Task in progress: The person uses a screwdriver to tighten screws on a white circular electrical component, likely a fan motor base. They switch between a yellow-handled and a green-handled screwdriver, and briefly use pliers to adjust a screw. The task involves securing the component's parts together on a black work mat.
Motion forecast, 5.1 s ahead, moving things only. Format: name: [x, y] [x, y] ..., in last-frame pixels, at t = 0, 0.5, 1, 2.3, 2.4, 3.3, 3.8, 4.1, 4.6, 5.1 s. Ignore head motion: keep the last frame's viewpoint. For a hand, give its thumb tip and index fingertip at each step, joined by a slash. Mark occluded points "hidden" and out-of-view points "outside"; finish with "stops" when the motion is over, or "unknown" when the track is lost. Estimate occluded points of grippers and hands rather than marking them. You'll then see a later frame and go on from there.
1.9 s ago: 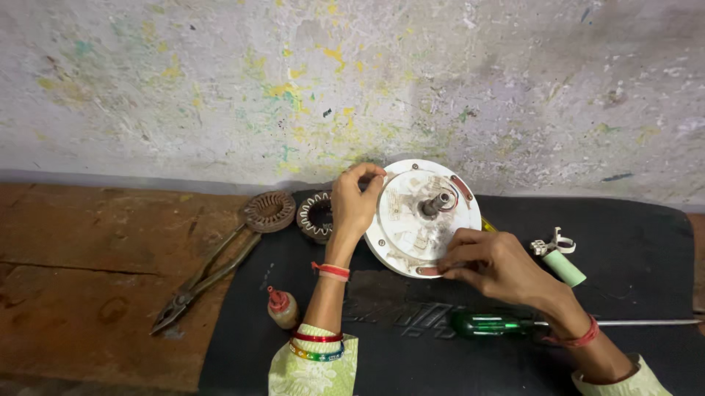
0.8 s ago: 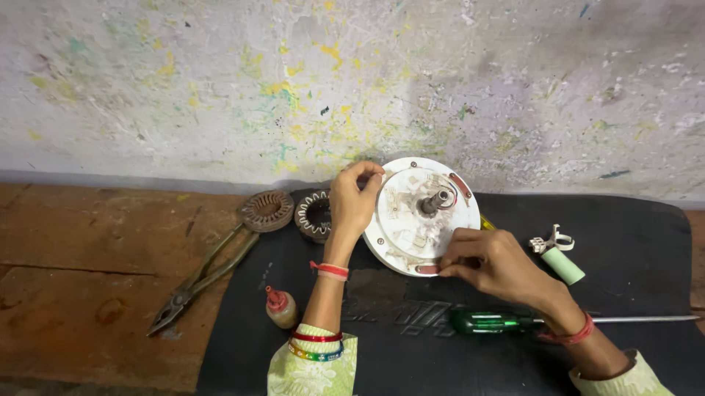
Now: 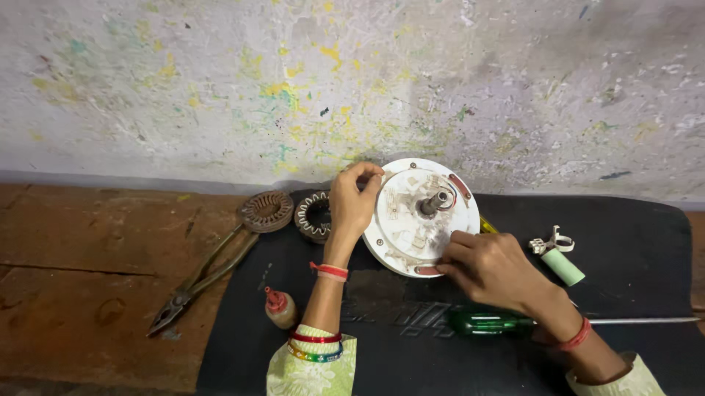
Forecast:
right hand: [444, 269]/[448, 262] [446, 271]/[450, 265] [430, 277]/[424, 266] [410, 275]/[423, 266] [414, 279]/[422, 267] [414, 275]/[421, 266] [418, 276]/[427, 264] [419, 274]/[426, 265] stops

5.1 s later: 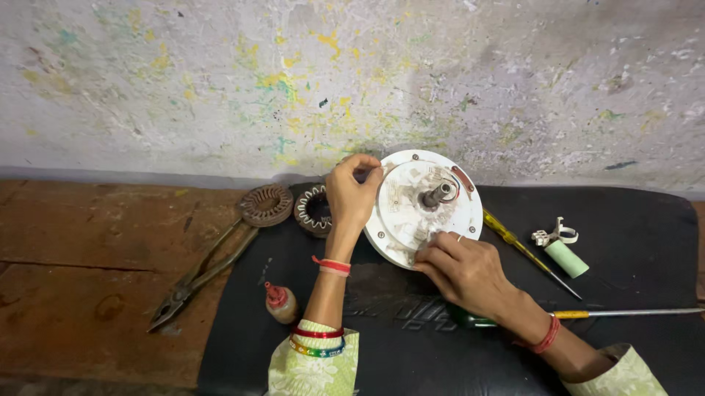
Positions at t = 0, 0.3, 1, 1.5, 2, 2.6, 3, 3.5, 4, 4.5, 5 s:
yellow-handled screwdriver: [527, 250] [527, 250] [527, 250] [527, 250] [527, 250] [507, 217] [585, 186] [582, 192] [582, 194] [578, 197] [567, 204]
right hand: [418, 269]/[422, 259] [415, 268]/[428, 260] [420, 269]/[425, 258] [418, 270]/[424, 262] [468, 222]/[478, 224] [500, 216]/[516, 213] [610, 180]/[601, 176] [599, 194]/[590, 183] [597, 198]/[586, 185] [588, 200]/[581, 187] [573, 209]/[569, 187]

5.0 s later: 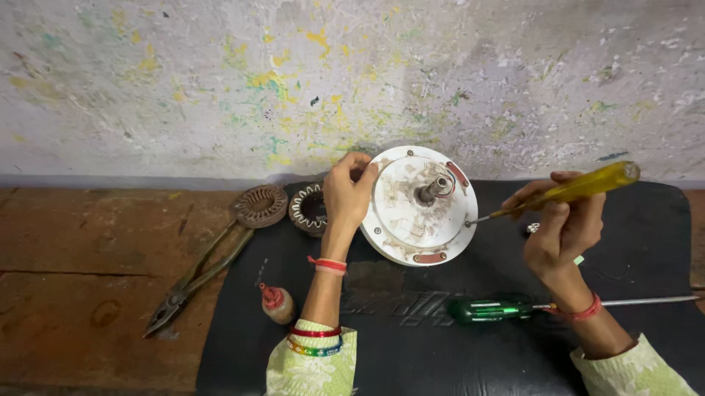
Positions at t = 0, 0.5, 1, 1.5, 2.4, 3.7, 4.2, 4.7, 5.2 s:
yellow-handled screwdriver: [556, 195] [551, 194] [558, 189] [558, 191] [562, 195] [550, 208] [546, 207] [543, 205] [522, 201]
left hand: [375, 165]/[369, 162] [375, 164]/[370, 162] [375, 164]/[370, 163] [379, 161]/[372, 165] [386, 163]/[386, 161] [392, 175]/[389, 163] [392, 177]/[387, 161] [395, 176]/[395, 164] [401, 174]/[402, 161]
right hand: [563, 200]/[559, 178] [552, 197]/[553, 178] [548, 194]/[650, 178] [569, 180]/[630, 165] [633, 163]/[650, 168] [682, 179]/[616, 205] [673, 165]/[633, 176] [663, 159]/[622, 178] [617, 154]/[568, 167]

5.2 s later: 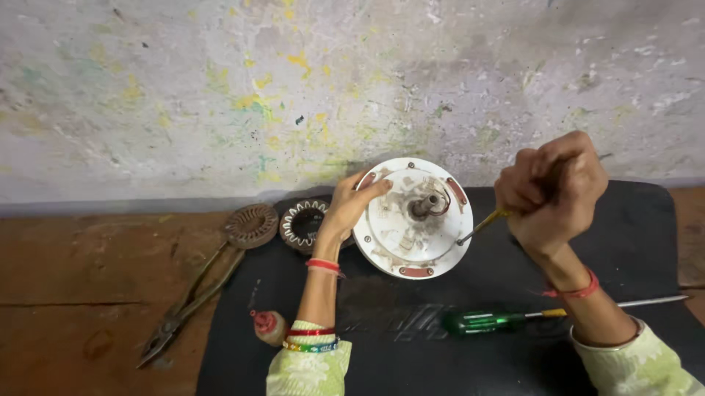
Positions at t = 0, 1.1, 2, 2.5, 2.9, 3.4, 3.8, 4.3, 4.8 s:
yellow-handled screwdriver: [501, 211] [533, 213] [535, 214] [531, 217] [531, 217] [528, 216] [525, 222] [491, 226] [525, 214]
right hand: [586, 164]/[543, 177] [650, 179]/[606, 185] [658, 179]/[612, 190] [647, 185]/[608, 193] [622, 184]/[594, 200] [645, 175]/[599, 205] [617, 172]/[612, 214] [543, 193]/[551, 223] [629, 174]/[585, 187]

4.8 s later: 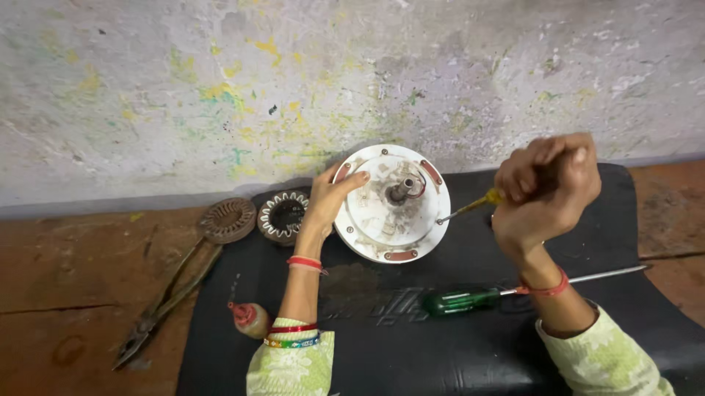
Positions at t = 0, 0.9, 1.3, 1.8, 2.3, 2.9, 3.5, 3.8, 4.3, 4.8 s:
yellow-handled screwdriver: [492, 196] [483, 198] [488, 190] [491, 191] [493, 192] [472, 203] [530, 175] [539, 174] [519, 183] [520, 184]
left hand: [364, 178]/[357, 162] [362, 176]/[358, 162] [363, 178]/[354, 160] [364, 181]/[355, 160] [365, 183]/[358, 161] [365, 186]/[361, 164] [358, 169]/[362, 162] [346, 168]/[350, 171] [360, 207]/[326, 171] [343, 168]/[332, 159]
right hand: [585, 153]/[547, 168] [574, 152]/[537, 187] [572, 140]/[544, 180] [579, 134]/[551, 174] [585, 136]/[557, 177] [545, 153]/[537, 192] [589, 142]/[575, 144] [611, 135]/[594, 142] [576, 129]/[560, 139] [580, 133]/[565, 140]

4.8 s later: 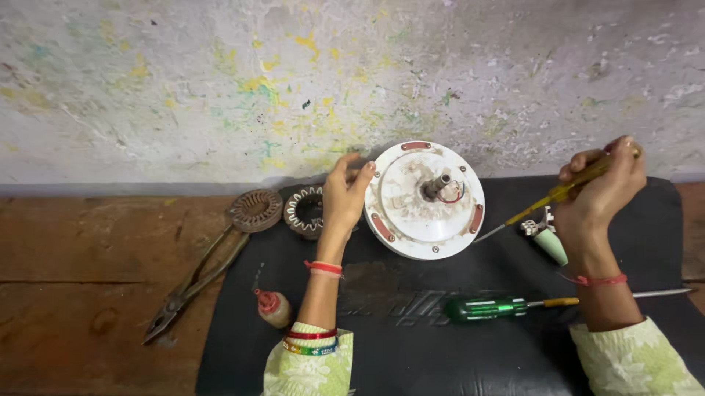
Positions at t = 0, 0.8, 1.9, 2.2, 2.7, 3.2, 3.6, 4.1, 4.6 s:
yellow-handled screwdriver: [557, 195] [543, 213] [508, 223] [507, 226] [505, 225] [505, 226] [505, 224] [504, 228] [514, 222]
small bottle with red nozzle: [272, 307] [272, 307] [272, 307] [272, 307] [163, 231] [171, 234] stops
left hand: [372, 167]/[361, 157] [342, 163]/[322, 139] [356, 319]/[325, 328] [302, 315]/[215, 312] [191, 232]/[135, 216] [194, 230]/[90, 238] [347, 226]/[338, 243] [328, 169]/[345, 156] [343, 186]/[342, 194]
right hand: [630, 144]/[613, 152] [559, 142]/[559, 145] [492, 190]/[504, 167] [491, 191]/[502, 170] [488, 190]/[499, 166] [489, 191]/[503, 166] [489, 190]/[502, 166] [488, 195]/[500, 172] [498, 184]/[513, 159]

